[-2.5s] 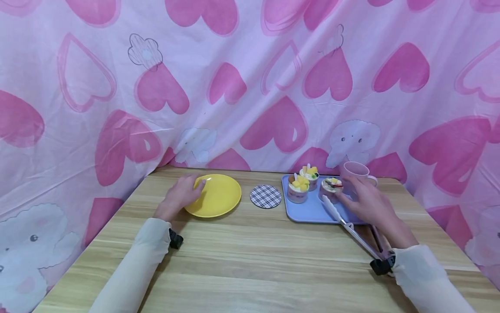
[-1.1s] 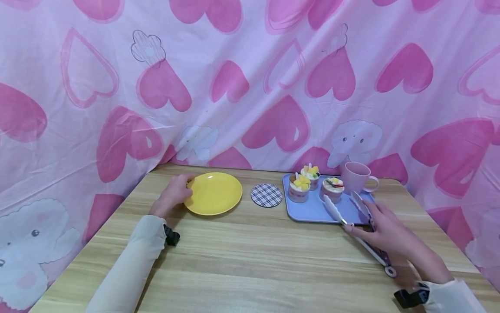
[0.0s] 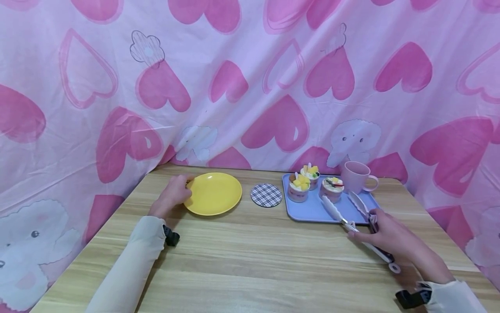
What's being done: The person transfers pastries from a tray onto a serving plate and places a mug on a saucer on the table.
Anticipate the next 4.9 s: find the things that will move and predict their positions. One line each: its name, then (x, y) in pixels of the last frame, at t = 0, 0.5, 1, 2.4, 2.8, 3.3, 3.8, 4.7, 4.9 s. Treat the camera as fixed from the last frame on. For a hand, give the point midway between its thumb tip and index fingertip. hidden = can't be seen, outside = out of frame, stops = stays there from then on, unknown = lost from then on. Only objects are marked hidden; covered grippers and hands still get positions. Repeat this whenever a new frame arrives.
metal tongs with white tips: (361, 226) (364, 224) (363, 222) (360, 217) (358, 216) (357, 216) (357, 215) (356, 209) (356, 208)
right hand: (366, 223) (371, 219) (369, 217) (364, 218) (361, 218) (361, 218) (360, 217) (359, 214) (359, 213)

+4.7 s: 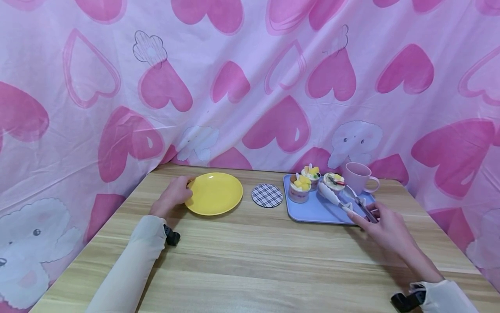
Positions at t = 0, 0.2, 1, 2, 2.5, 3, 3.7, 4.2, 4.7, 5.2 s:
metal tongs with white tips: (357, 210) (357, 209) (355, 203) (344, 194) (332, 191) (323, 189) (305, 188) (295, 190) (286, 194) (279, 197)
small round cake with red and yellow toppings: (333, 184) (333, 183) (333, 177) (320, 166) (307, 163) (298, 161) (282, 163) (271, 167) (263, 170) (255, 174)
right hand: (360, 214) (360, 214) (360, 206) (346, 199) (333, 196) (325, 193) (308, 193) (297, 195) (288, 199) (280, 200)

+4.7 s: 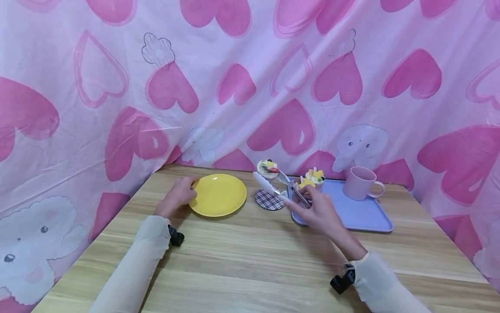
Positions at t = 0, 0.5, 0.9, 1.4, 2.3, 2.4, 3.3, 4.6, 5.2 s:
metal tongs with white tips: (291, 197) (284, 199) (278, 202) (273, 204) (269, 202) (268, 202) (257, 200) (244, 196) (241, 195)
small round cake with red and yellow toppings: (267, 172) (259, 176) (253, 180) (249, 184) (246, 182) (245, 182) (236, 182) (225, 179) (222, 178)
right hand: (292, 201) (284, 203) (278, 204) (273, 204) (268, 204) (268, 204) (258, 204) (245, 201) (241, 199)

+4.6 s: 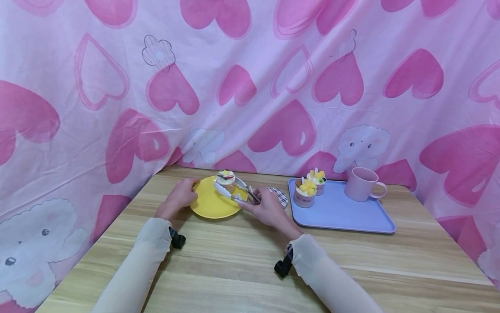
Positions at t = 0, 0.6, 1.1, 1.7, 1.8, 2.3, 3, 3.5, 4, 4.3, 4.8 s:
metal tongs with white tips: (245, 197) (242, 196) (241, 196) (241, 197) (241, 197) (242, 197) (245, 196) (251, 195) (258, 199) (264, 200) (267, 203)
right hand: (246, 203) (242, 201) (241, 201) (242, 202) (242, 203) (242, 202) (245, 200) (250, 199) (257, 200) (262, 201) (267, 204)

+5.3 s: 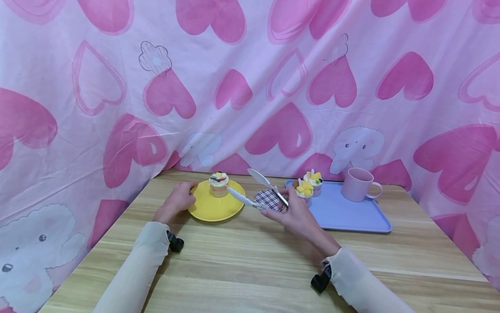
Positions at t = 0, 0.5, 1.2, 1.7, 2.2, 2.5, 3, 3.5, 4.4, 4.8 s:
metal tongs with white tips: (272, 202) (279, 202) (286, 203) (297, 203) (308, 203) (317, 203) (322, 204) (325, 206) (326, 210) (326, 211)
right hand: (271, 203) (278, 203) (285, 206) (294, 205) (308, 204) (316, 203) (320, 204) (326, 206) (325, 211) (326, 212)

